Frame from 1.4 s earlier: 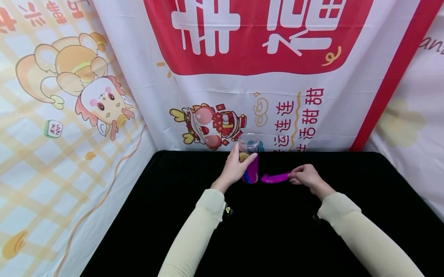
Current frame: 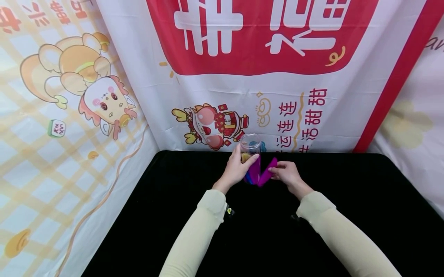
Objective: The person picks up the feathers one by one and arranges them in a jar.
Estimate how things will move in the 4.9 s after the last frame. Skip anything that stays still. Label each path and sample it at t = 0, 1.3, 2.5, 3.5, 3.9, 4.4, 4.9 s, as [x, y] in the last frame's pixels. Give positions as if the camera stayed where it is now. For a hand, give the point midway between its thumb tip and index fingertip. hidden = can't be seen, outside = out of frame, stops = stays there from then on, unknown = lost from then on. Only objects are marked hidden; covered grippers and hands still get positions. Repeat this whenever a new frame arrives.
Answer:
magenta feather: [268, 172] [263, 159] [274, 146] [269, 124] [261, 131] [256, 138] [253, 143]
right hand: [265, 168] [261, 152] [271, 138] [266, 117] [258, 123] [250, 130] [246, 135]

